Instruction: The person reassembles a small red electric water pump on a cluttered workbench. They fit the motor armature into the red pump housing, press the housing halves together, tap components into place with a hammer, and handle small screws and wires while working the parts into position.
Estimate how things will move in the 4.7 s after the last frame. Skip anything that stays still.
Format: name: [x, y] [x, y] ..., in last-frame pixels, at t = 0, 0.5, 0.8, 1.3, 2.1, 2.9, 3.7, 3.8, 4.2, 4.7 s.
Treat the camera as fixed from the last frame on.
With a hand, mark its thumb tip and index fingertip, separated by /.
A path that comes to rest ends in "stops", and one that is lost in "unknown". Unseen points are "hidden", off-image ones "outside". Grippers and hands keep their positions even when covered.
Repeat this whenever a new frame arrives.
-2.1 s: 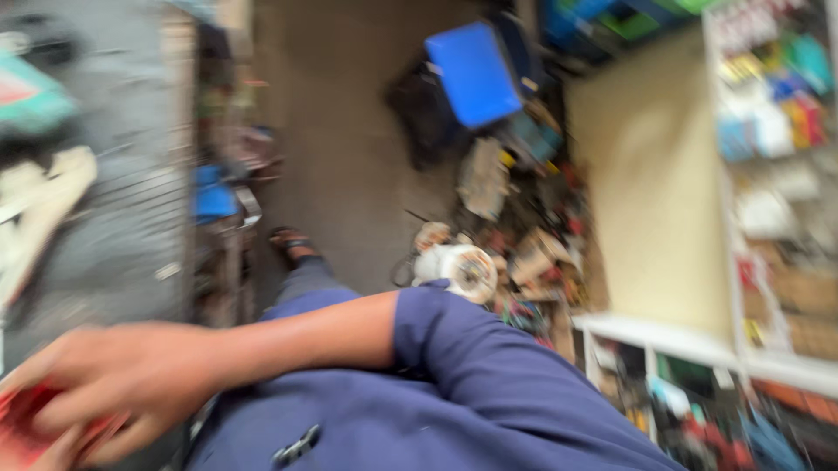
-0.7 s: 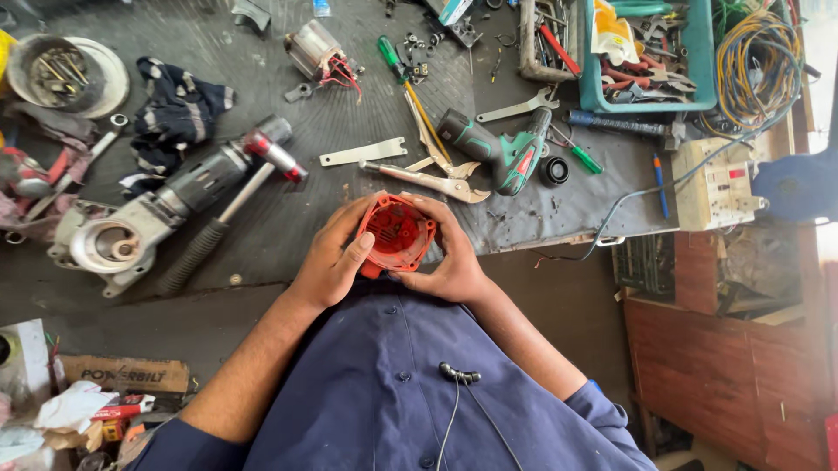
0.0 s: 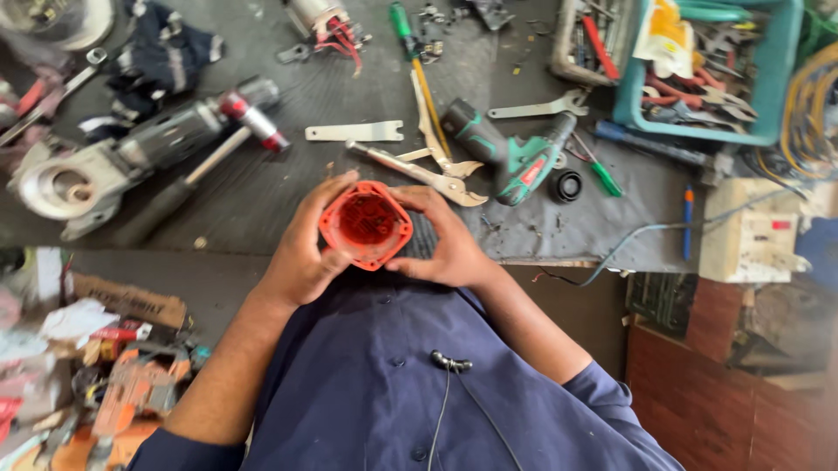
red plastic motor housing: [365, 225] [372, 223] [363, 208] stops
metal motor stator with red wires: [318, 18] [318, 18] [318, 18] [318, 18] [320, 1] [213, 250] [237, 245] [239, 249] [239, 260] [260, 265]
left hand: [352, 256]/[347, 177] [385, 276]/[344, 183] [382, 256]/[334, 175] [380, 262]/[336, 179] [347, 13]/outside [135, 270]/[227, 145] [158, 229]/[167, 209] [122, 191]/[121, 177] outside [165, 287]/[178, 224]
right hand: [390, 269]/[394, 195] [396, 245]/[394, 199] [413, 235]/[410, 219] [416, 237]/[413, 224] [434, 225]/[433, 217] [251, 309]/[250, 171] [230, 284]/[275, 214] [236, 288]/[283, 219] [235, 299]/[287, 227] [237, 307]/[279, 233]

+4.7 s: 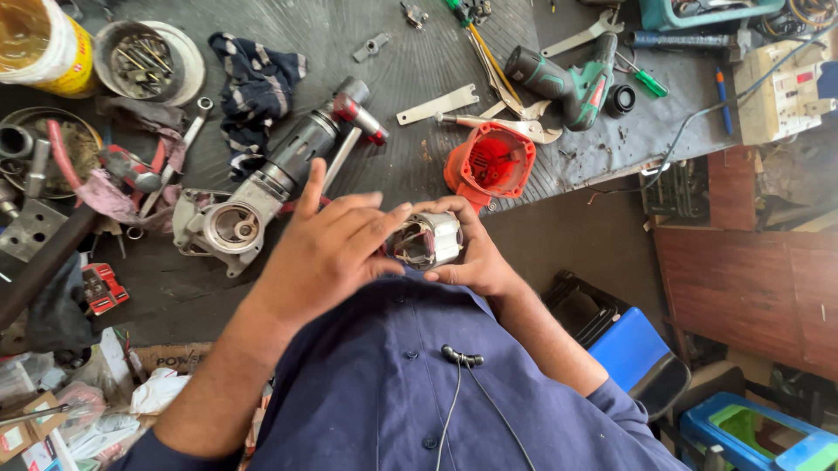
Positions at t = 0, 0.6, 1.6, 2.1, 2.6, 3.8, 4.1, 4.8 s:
metal motor stator with red wires: [429, 239] [448, 264] [423, 183] [411, 180] [418, 177] [414, 198] [411, 192] [404, 180]
left hand: [397, 269]/[401, 211] [367, 280]/[393, 204] [377, 230]/[370, 232] [313, 213]/[312, 206] [272, 175]/[273, 175] [392, 172]/[394, 168] [414, 177]/[417, 158] [412, 205]/[416, 201]
right hand: [427, 279]/[433, 208] [454, 303]/[445, 230] [393, 235]/[388, 211] [383, 213]/[377, 204] [375, 215]/[371, 205] [392, 196]/[389, 182] [407, 189]/[409, 173] [442, 189]/[427, 193]

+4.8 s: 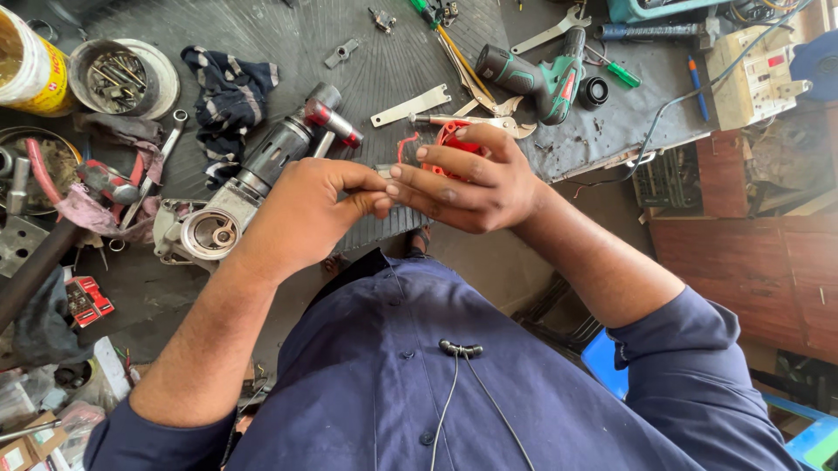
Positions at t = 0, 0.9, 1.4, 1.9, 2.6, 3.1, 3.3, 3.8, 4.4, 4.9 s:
red plastic motor housing: [453, 147] [453, 147] [453, 147] [453, 147] [453, 147] [453, 147] [453, 147] [462, 173] [454, 179] [447, 190]
left hand: [383, 200]/[387, 196] [413, 272]/[415, 266] [420, 262]/[424, 265] [444, 255]/[444, 251] [462, 214]/[463, 216] [487, 177]/[493, 150] [477, 154]/[479, 134] [444, 183]/[447, 164] [439, 196]/[426, 202] [433, 200]/[425, 202]
right hand: [409, 181]/[391, 186] [442, 265]/[422, 267] [428, 269]/[426, 279] [457, 261]/[466, 254] [487, 223]/[502, 199] [520, 194]/[509, 135] [520, 194]/[501, 97] [460, 215]/[466, 146] [450, 232]/[463, 165] [451, 239]/[443, 222]

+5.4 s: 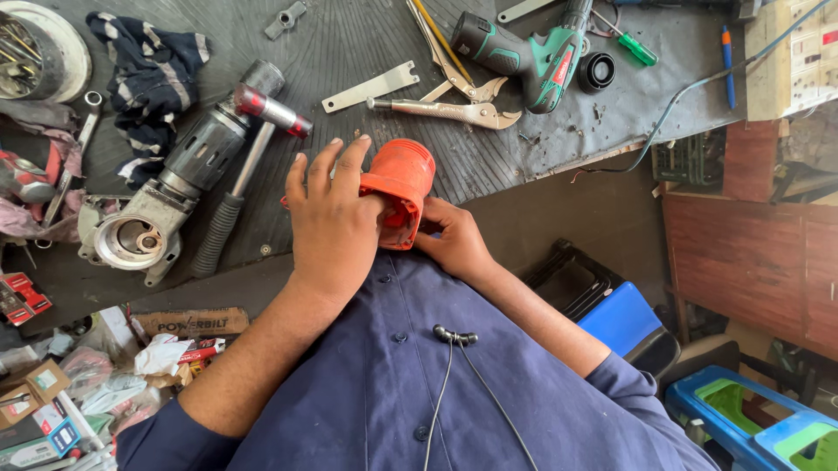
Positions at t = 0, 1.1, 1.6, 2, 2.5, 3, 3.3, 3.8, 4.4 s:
red plastic motor housing: [397, 192] [412, 171] stops
metal motor stator with red wires: hidden [335, 182] [330, 176] [331, 184] [325, 172] [376, 162] [409, 179] [398, 163] [375, 171]
left hand: [379, 203]/[370, 208] [334, 220]/[307, 166] [349, 210]/[300, 145] [338, 220]/[324, 155] [363, 211]/[320, 125] [414, 197]/[334, 99] [438, 214]/[395, 113] [416, 183]/[388, 105] [399, 201]/[384, 112]
right hand: [406, 236]/[401, 215] [431, 218]/[421, 208] [435, 214]/[422, 203] [437, 213]/[424, 203] [433, 208]/[421, 196] [444, 214]/[433, 204] [441, 208]/[438, 202] [480, 218]/[482, 223] [496, 208]/[487, 171]

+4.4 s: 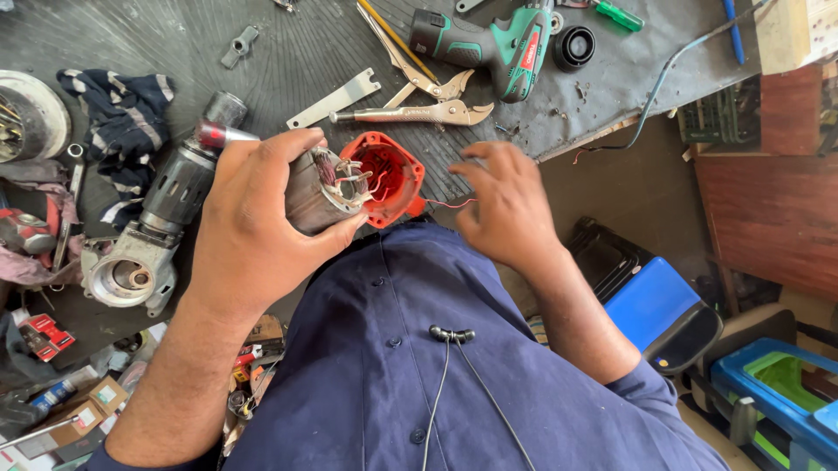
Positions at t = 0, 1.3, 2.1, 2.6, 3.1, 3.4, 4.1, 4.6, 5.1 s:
metal motor stator with red wires: [325, 191] [366, 178] [368, 195] [382, 178] [378, 181] [387, 190] [382, 192] [382, 201] [389, 189]
left hand: [352, 218]/[312, 136] [392, 176]/[357, 157] [383, 207]/[347, 173] [399, 187]/[355, 169] [396, 201]/[351, 164] [399, 212]/[364, 175] [394, 234]/[368, 172] [369, 225]/[350, 145] [370, 208]/[362, 143]
right hand: [471, 207]/[457, 169] [426, 187]/[454, 185] [449, 197]/[465, 190] [463, 200]/[488, 189] [442, 210]/[406, 120] [403, 227]/[356, 145] [388, 242]/[377, 135] [408, 200]/[384, 142] [421, 185]/[397, 140]

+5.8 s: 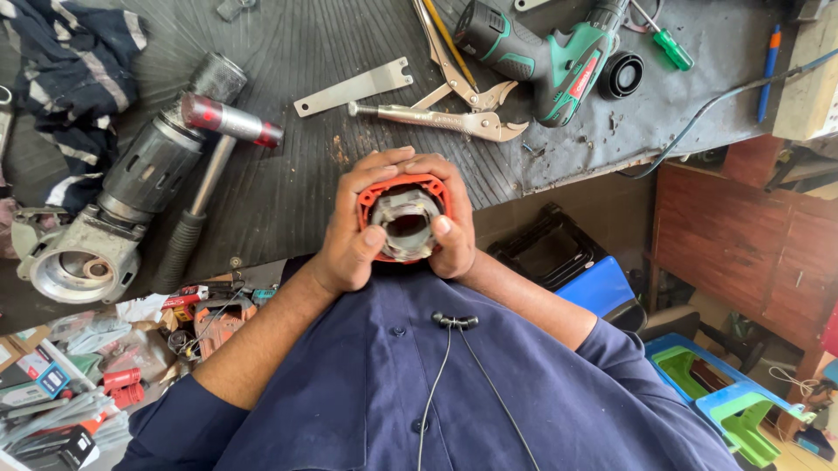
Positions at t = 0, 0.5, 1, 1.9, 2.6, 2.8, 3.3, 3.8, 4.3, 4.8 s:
red plastic motor housing: [405, 215] [413, 225] [433, 224] [402, 245] [391, 246] [389, 241] [383, 255] [378, 251] [374, 245] [378, 242]
metal motor stator with red wires: [405, 224] [385, 223] [413, 206] [403, 221] [390, 221] [391, 216] [387, 230] [379, 227] stops
left hand: [381, 231]/[392, 170] [367, 222]/[372, 168] [390, 210]/[399, 151] [369, 225]/[391, 167] [365, 223]/[382, 172] [362, 221]/[374, 158] [362, 215]/[380, 175] [351, 226]/[369, 169] [351, 224]/[366, 174] [335, 267]/[355, 162]
right hand: [438, 220]/[411, 168] [420, 218]/[396, 174] [445, 195]/[417, 152] [441, 218]/[410, 163] [423, 216]/[393, 166] [427, 209]/[396, 158] [415, 200]/[389, 173] [414, 214]/[384, 166] [413, 218]/[386, 174] [389, 280]/[417, 196]

